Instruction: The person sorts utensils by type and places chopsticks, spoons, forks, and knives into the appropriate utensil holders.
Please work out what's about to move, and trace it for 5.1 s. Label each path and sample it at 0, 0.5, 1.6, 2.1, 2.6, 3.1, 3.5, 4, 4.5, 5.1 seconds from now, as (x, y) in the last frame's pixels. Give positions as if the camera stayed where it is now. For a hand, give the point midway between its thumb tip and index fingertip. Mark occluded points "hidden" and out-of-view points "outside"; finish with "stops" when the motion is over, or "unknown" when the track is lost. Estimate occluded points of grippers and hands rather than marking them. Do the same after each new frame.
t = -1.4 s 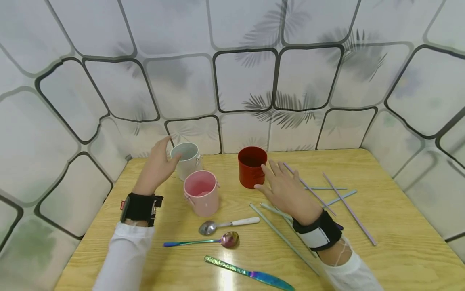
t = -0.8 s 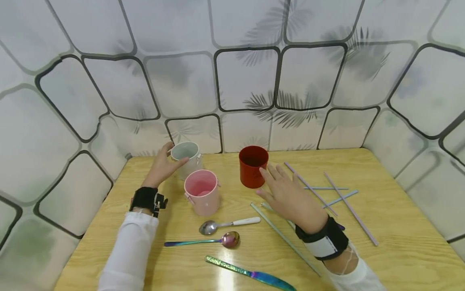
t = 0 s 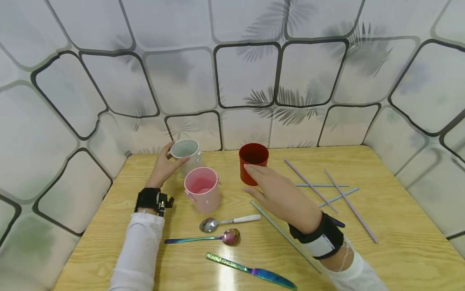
silver spoon with white handle: (230, 221) (230, 221) (230, 221) (226, 221) (226, 222) (227, 221) (229, 218) (218, 200) (206, 176) (192, 149)
right hand: (244, 178) (226, 193) (228, 215) (229, 215) (229, 218) (229, 218) (236, 216) (225, 203) (207, 183) (192, 154)

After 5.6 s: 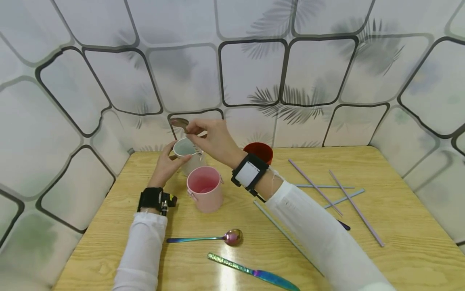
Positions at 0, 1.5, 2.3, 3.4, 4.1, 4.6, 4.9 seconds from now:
silver spoon with white handle: (191, 132) (193, 149) hidden hidden hidden hidden hidden
right hand: (187, 135) (191, 153) (190, 157) (182, 195) (186, 223) (190, 229) (191, 232)

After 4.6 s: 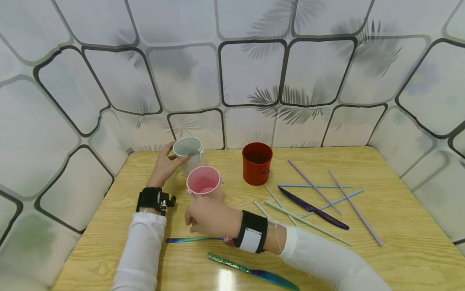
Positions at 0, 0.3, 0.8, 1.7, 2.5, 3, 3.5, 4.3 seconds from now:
iridescent rainbow spoon: (203, 238) (203, 238) (203, 238) (189, 238) stops

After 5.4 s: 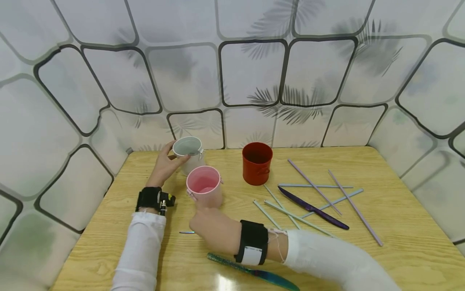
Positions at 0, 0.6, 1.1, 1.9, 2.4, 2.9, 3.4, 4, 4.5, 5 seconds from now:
iridescent rainbow spoon: (194, 233) (191, 214) (191, 177) (192, 136) (193, 141) (192, 145) (192, 148) (189, 152) stops
right hand: (202, 230) (196, 217) (191, 178) (191, 135) (194, 138) (192, 143) (191, 149) (190, 151) (190, 149) (213, 162)

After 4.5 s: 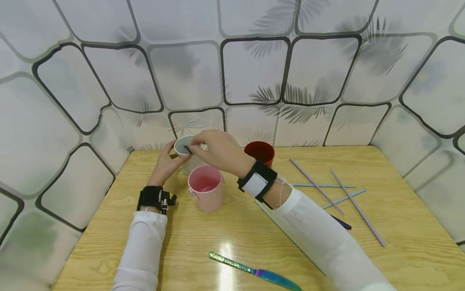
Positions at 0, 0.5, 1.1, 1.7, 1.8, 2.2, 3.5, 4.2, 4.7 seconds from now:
left hand: (185, 147) (184, 147) (184, 148) (181, 150) (179, 152) (175, 163) (202, 180) stops
right hand: (191, 149) (215, 162) (257, 184) (262, 186) (262, 186) (264, 184) (288, 167) (289, 168) (299, 163)

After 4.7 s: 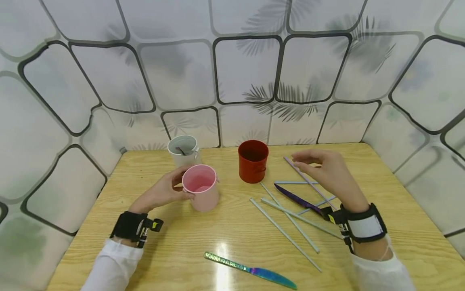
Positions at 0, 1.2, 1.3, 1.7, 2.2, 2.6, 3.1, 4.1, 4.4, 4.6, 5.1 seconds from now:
right hand: (292, 161) (286, 185) (286, 186) (287, 191) (287, 193) (288, 194) (289, 194) (292, 191) (293, 188) (294, 185) (297, 177)

